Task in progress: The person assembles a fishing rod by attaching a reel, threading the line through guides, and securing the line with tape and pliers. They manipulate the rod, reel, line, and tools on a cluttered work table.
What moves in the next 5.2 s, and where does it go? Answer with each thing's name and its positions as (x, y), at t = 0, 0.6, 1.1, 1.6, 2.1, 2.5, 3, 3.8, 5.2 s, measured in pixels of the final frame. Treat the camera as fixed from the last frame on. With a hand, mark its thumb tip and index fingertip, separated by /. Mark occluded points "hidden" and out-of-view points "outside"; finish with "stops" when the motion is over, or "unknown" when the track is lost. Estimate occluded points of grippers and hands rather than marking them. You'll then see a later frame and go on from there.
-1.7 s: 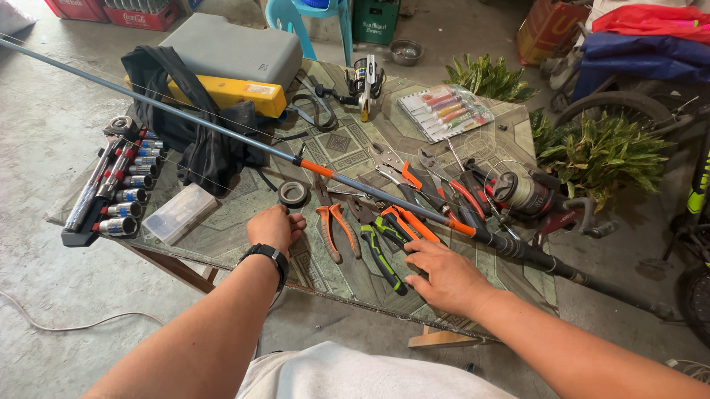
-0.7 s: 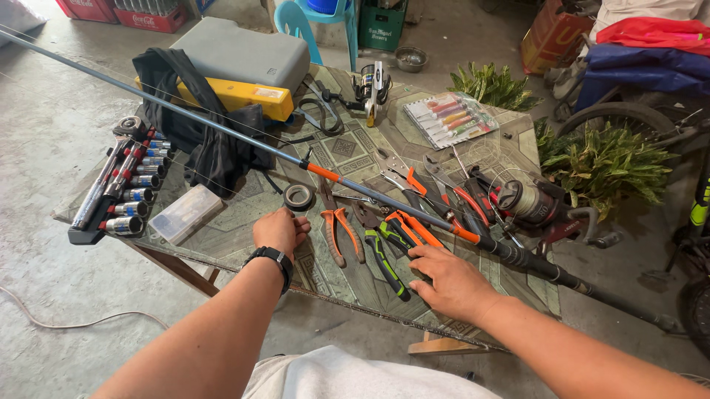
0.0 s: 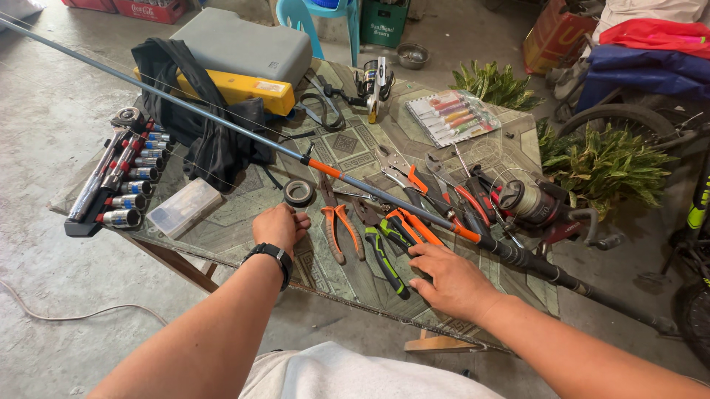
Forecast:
thin fishing line: (217, 178) (218, 179) (219, 178) (218, 178) (217, 177) (222, 173) (226, 161) (226, 134) (221, 138)
left hand: (286, 210)/(294, 208) (286, 210)/(296, 208) (285, 209)/(296, 208) (285, 210)/(296, 208) (284, 210)/(295, 208) (294, 201)/(298, 200) (300, 188)/(301, 187) (293, 165)/(297, 162) (289, 164)/(295, 165)

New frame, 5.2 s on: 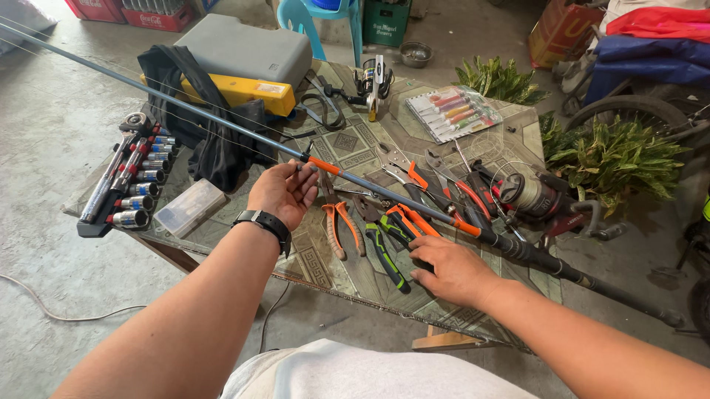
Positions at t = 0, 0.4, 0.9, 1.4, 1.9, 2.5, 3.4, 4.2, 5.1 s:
thin fishing line: (224, 140) (224, 138) (224, 135) (223, 134) (224, 139) (224, 139) (224, 139) (225, 139) (223, 165)
left hand: (291, 163)/(297, 164) (292, 158)/(297, 165) (292, 155)/(297, 163) (294, 155)/(296, 165) (299, 168)/(301, 168) (297, 165)/(297, 170) (288, 167)/(292, 167) (292, 166)/(296, 165) (296, 194)/(299, 195)

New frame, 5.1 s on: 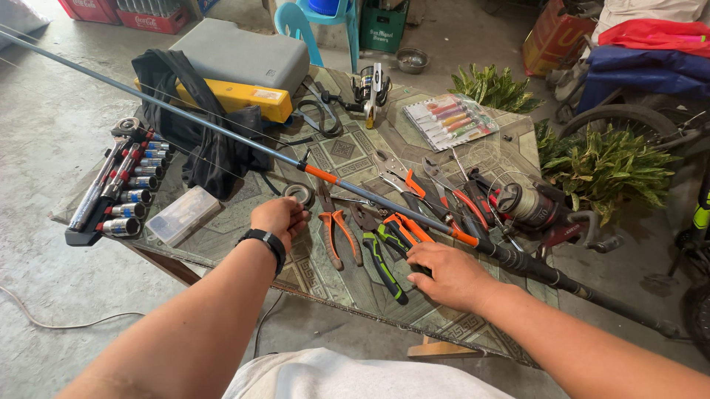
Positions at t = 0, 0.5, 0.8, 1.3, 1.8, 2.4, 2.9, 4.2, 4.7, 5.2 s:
orange and black long-nose cutting pliers: (399, 224) (399, 224) (399, 224) (399, 224) (399, 224) (401, 229) (400, 223) (438, 236) (396, 202) (355, 174)
thin fishing line: (220, 170) (220, 173) (220, 174) (220, 174) (224, 174) (229, 171) (231, 158) (245, 137) (243, 129) (250, 109)
left hand: (292, 199)/(295, 200) (298, 207)/(297, 202) (297, 208)/(296, 202) (299, 208)/(297, 203) (297, 198)/(294, 202) (295, 189)/(296, 195) (293, 177)/(298, 183) (291, 163)/(293, 172) (290, 136)/(302, 148) (295, 118)/(308, 128)
right hand: (411, 279)/(412, 265) (411, 279)/(413, 265) (412, 279)/(413, 264) (412, 280)/(413, 265) (416, 271)/(416, 257) (426, 275)/(426, 252) (425, 256)/(426, 248) (473, 275)/(473, 259) (417, 253)/(398, 234) (367, 223)/(356, 222)

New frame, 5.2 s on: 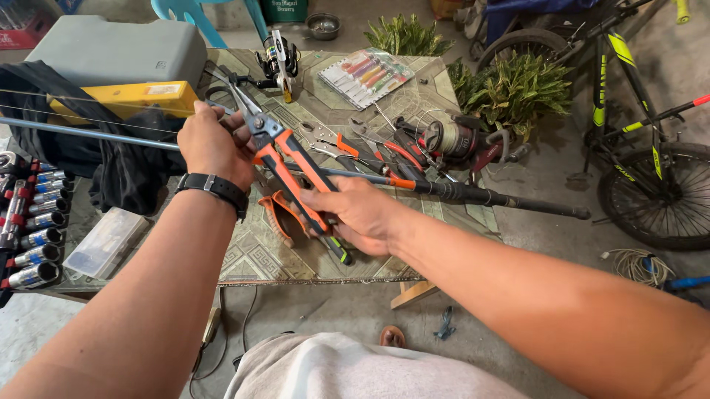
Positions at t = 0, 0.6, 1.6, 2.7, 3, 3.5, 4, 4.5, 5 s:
thin fishing line: (139, 104) (131, 95) (124, 86) (121, 82) (126, 80) (125, 81) (124, 78) (126, 83) (133, 88)
left hand: (197, 103)/(218, 111) (203, 91)/(228, 100) (203, 84)/(228, 94) (196, 74)/(216, 98) (196, 74)/(219, 97) (196, 78)/(213, 96) (197, 71)/(214, 90) (198, 75)/(218, 97) (203, 82)/(229, 100)
right hand: (303, 195)/(294, 197) (287, 208)/(290, 206) (288, 210)/(279, 194) (287, 182)/(297, 126) (295, 180)/(296, 117) (295, 182)/(300, 118) (293, 181)/(299, 120) (293, 185)/(301, 127) (291, 187)/(297, 164)

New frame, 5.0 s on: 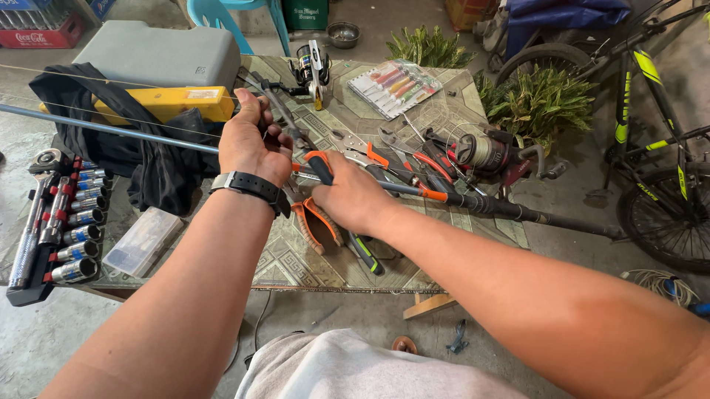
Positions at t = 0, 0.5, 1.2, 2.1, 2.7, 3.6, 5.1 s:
orange and black long-nose cutting pliers: (311, 155) (342, 165) (348, 179) (362, 216) (379, 222) (386, 221) (386, 221)
thin fishing line: (173, 90) (178, 94) (175, 93) (182, 107) (182, 96) (180, 72) (159, 80)
left hand: (239, 86)/(262, 104) (256, 97)/(264, 93) (263, 103)/(250, 87) (252, 114)/(259, 104) (247, 105)/(252, 103) (249, 79)/(254, 83) (218, 66)/(226, 76)
right hand: (319, 191)/(324, 169) (349, 199)/(349, 181) (359, 212)/(351, 191) (382, 244)/(374, 199) (388, 249)/(386, 207) (321, 186)/(324, 161) (274, 80)/(283, 107)

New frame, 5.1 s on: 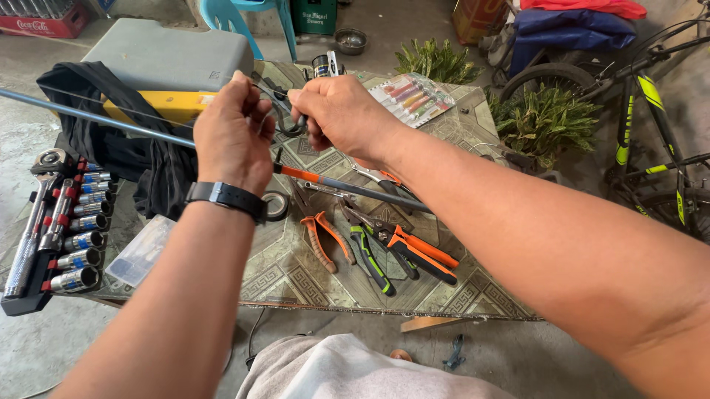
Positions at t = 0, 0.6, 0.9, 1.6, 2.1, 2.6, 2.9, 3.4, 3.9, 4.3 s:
thin fishing line: (177, 86) (202, 84) (201, 87) (216, 143) (218, 145) (221, 145) (234, 150) (191, 132) (205, 143) (212, 141)
left hand: (237, 75)/(244, 86) (272, 90)/(282, 98) (279, 97)/(282, 107) (109, 79)/(125, 77) (114, 90)/(127, 83) (112, 93)/(136, 88) (131, 101)/(163, 97) (228, 118)/(256, 118) (259, 134)/(260, 133) (261, 140)/(259, 132)
right hand: (293, 94)/(300, 121) (293, 98)/(300, 125) (293, 111)/(302, 132) (287, 137)/(298, 155) (283, 149)/(295, 166) (284, 163)/(287, 172) (282, 167)/(282, 174) (291, 172)/(287, 172) (348, 200)/(345, 205) (375, 219)/(372, 224)

